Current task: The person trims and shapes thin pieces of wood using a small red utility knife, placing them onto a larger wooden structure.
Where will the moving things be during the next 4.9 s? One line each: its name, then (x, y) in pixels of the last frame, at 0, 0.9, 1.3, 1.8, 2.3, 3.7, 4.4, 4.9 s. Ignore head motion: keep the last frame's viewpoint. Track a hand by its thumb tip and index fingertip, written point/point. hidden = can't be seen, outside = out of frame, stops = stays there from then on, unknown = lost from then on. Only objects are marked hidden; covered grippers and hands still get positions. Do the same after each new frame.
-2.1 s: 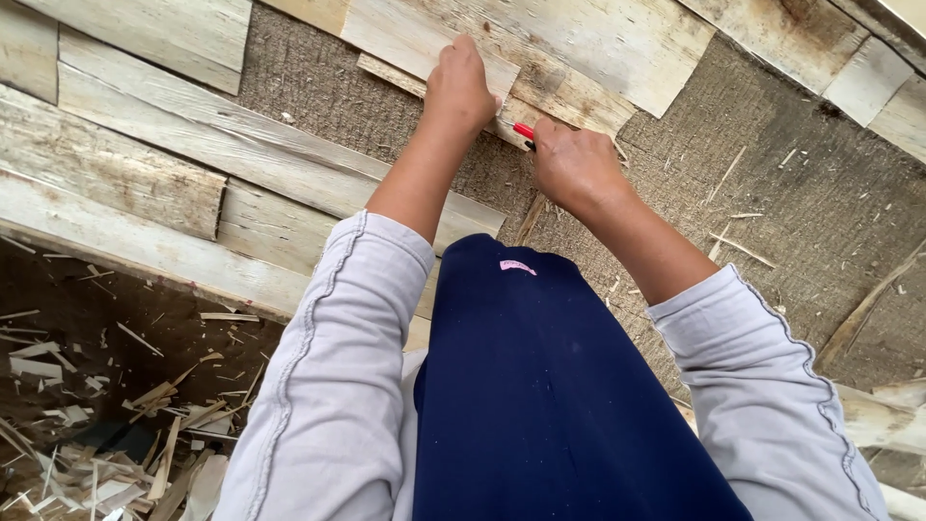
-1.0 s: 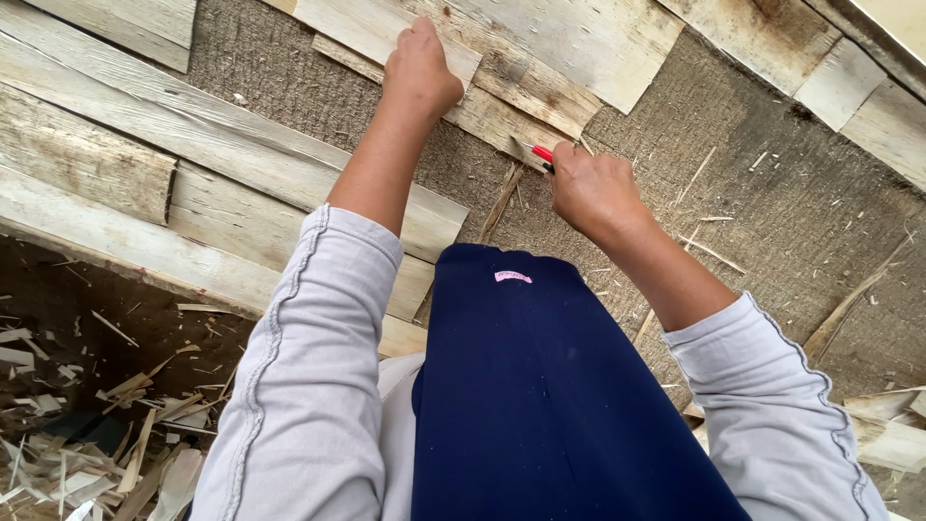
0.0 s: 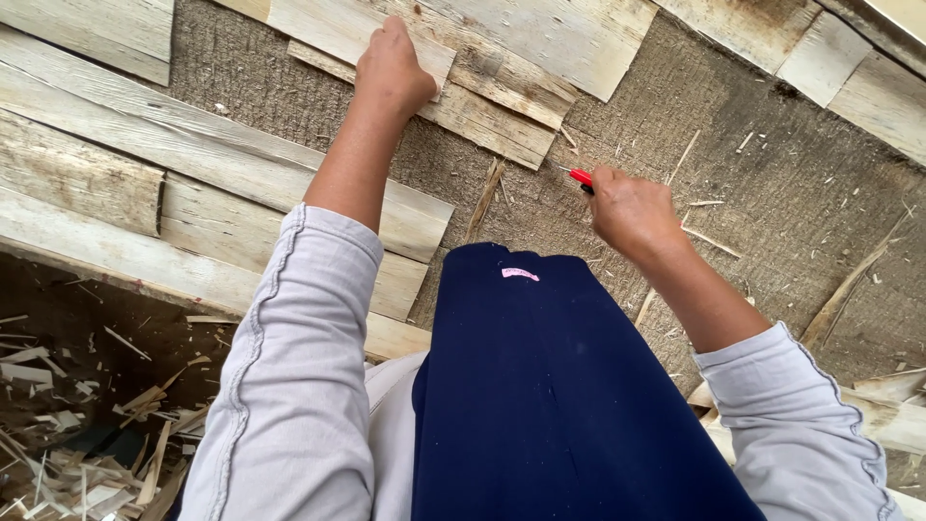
red utility knife: (582, 178) (424, 72) (519, 143) (466, 136) (436, 108) (574, 131) (572, 128) (506, 185)
short rectangular veneer piece: (347, 29) (358, 38) (416, 137) (475, 212) stops
long narrow veneer strip: hidden hidden hidden hidden (451, 109) (435, 201) stops
left hand: (414, 87)/(409, 49) (365, 135)/(368, 126) (313, 96)/(320, 88) (371, 107)/(376, 72) (359, 70)/(356, 65) (397, 88)/(398, 32) (410, 84)/(411, 26) (409, 91)/(409, 31)
right hand: (580, 199)/(604, 200) (418, 100)/(438, 60) (487, 177)/(494, 160) (457, 150)/(465, 124) (450, 121)/(443, 104) (542, 138)/(567, 137) (541, 135)/(558, 134) (487, 203)/(496, 186)

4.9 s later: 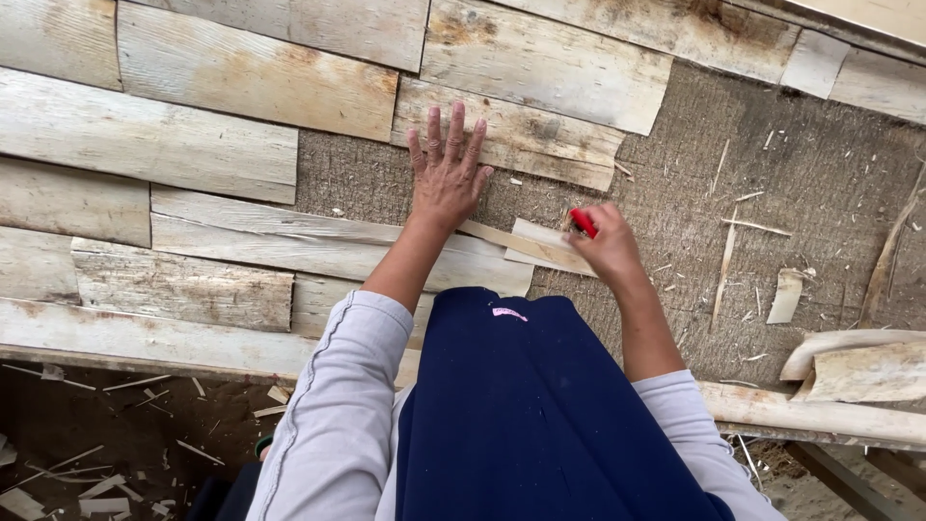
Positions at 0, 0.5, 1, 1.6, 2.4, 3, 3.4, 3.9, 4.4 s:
red utility knife: (582, 221) (559, 242) (635, 266) (679, 288) (714, 289) (576, 260) (568, 332) (579, 305) (662, 309)
short rectangular veneer piece: (550, 247) (550, 247) (569, 254) (591, 263) (642, 321) (523, 324) (559, 283) (573, 290) (657, 295)
long narrow veneer strip: (528, 246) (539, 245) (626, 229) (652, 232) (697, 219) (712, 217) stops
left hand: (487, 165)/(483, 120) (492, 267)/(505, 249) (546, 285)/(556, 246) (566, 256)/(585, 247) (627, 328)/(614, 314) (517, 331)/(505, 322) (556, 299)/(545, 296) (555, 331)/(567, 324) (544, 335)/(548, 332)
right hand: (569, 241)/(573, 224) (559, 265)/(564, 250) (609, 278)/(624, 261) (654, 298)/(665, 282) (703, 301)/(716, 283) (551, 274)/(574, 264) (556, 349)/(568, 322) (566, 322)/(569, 306) (648, 324)/(654, 306)

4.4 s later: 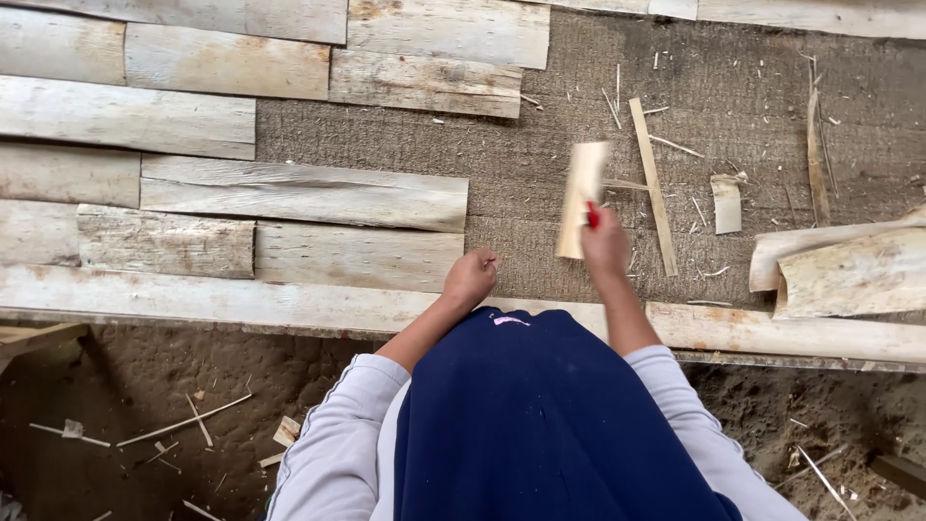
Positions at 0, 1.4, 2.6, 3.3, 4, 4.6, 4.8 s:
red utility knife: (592, 216) (747, 226) (804, 260) (767, 226) (720, 228) (694, 236) (735, 232)
short rectangular veneer piece: (582, 200) (736, 218) stops
long wide veneer sheet: (843, 237) (843, 237) (853, 228) (728, 158) (658, 162) (598, 141) (593, 133)
left hand: (491, 266)/(498, 266) (709, 290)/(703, 288) (778, 232)/(775, 230) (652, 236)/(636, 193) (532, 211)/(522, 195) (562, 181)/(565, 189) (558, 172)/(562, 179)
right hand: (581, 232)/(586, 217) (747, 239)/(746, 224) (811, 274)/(810, 261) (768, 199)/(777, 204) (720, 198)/(725, 203) (686, 219)/(689, 216) (725, 222)/(734, 214)

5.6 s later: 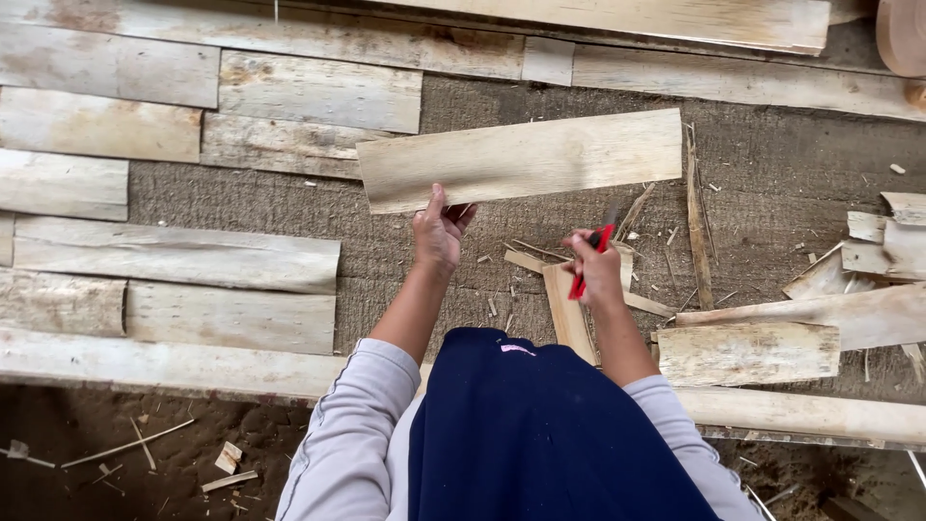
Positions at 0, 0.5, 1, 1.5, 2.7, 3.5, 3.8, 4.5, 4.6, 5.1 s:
red utility knife: (592, 253) (609, 216) (578, 261) (569, 306) (611, 274) (551, 304) (508, 329) (513, 341) (513, 339) (528, 337)
short rectangular veneer piece: (569, 311) (569, 311) (569, 311) (569, 311) (569, 311) (548, 269) (513, 285) stops
long narrow veneer strip: (593, 285) (593, 285) (593, 285) (593, 285) (589, 263) (600, 259) stops
long wide veneer sheet: (521, 159) (565, 152) (473, 143) (562, 255) (378, 318) (390, 318) (380, 324) stops
left hand: (436, 187)/(448, 197) (479, 165)/(487, 178) (383, 144)/(388, 148) (509, 232)/(517, 215) (461, 278)/(473, 263) (485, 311)/(491, 286) (483, 296)/(495, 274) (507, 320)/(501, 271) stops
right hand: (575, 241)/(575, 235) (609, 190)/(615, 197) (563, 270)/(564, 262) (558, 317)/(588, 305) (612, 288)/(616, 279) (545, 315)/(555, 300) (503, 336)/(513, 307) (506, 350)/(526, 308) (507, 350)/(527, 307) (519, 347)/(532, 315)

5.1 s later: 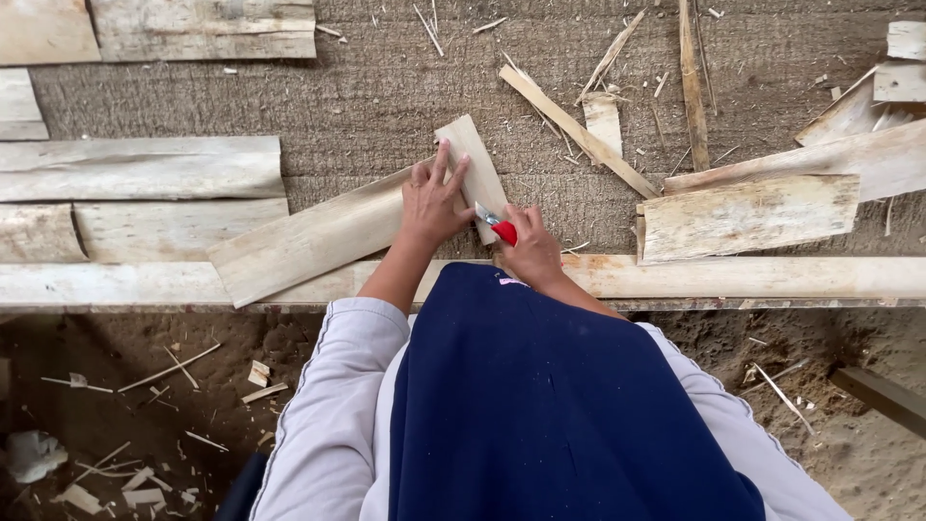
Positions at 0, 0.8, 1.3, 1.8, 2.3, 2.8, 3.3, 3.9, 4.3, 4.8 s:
red utility knife: (503, 230) (511, 226) (535, 197) (532, 183) (521, 178) (498, 167) (487, 165) (495, 186) (506, 220) (518, 193)
short rectangular veneer piece: (475, 177) (481, 188) (475, 187) (467, 187) (459, 183) (449, 181) (443, 183) (449, 205) (449, 210) (446, 200)
right hand: (495, 242)/(506, 206) (508, 241)/(504, 204) (521, 204)/(527, 192) (515, 187)/(524, 183) (508, 184)/(516, 181) (485, 177)/(502, 172) (479, 178)/(497, 171) (485, 201)/(506, 190) (495, 237)/(516, 229) (503, 204)/(516, 201)

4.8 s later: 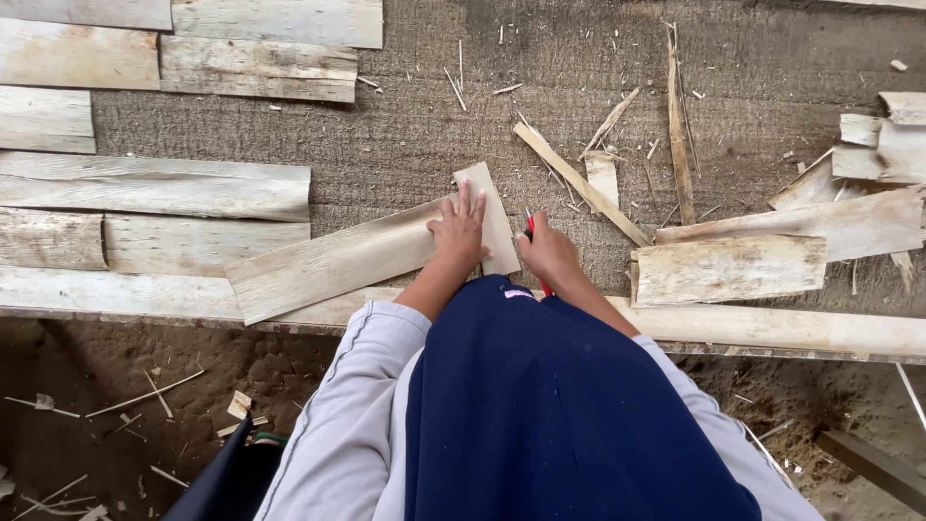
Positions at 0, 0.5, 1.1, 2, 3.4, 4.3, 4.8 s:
red utility knife: (531, 229) (503, 200) (511, 224) (518, 241) (526, 247) (537, 257) (521, 246)
left hand: (488, 252)/(481, 196) (490, 251)/(482, 195) (492, 254)/(482, 195) (491, 251)/(481, 197) (495, 246)/(481, 193) (495, 247)/(481, 194) (468, 238)/(465, 181)
right hand: (518, 237)/(529, 235) (493, 212)/(507, 203) (501, 235)/(517, 226) (510, 249)/(524, 248) (515, 257)/(532, 252) (529, 269)/(541, 265) (504, 263)/(522, 252)

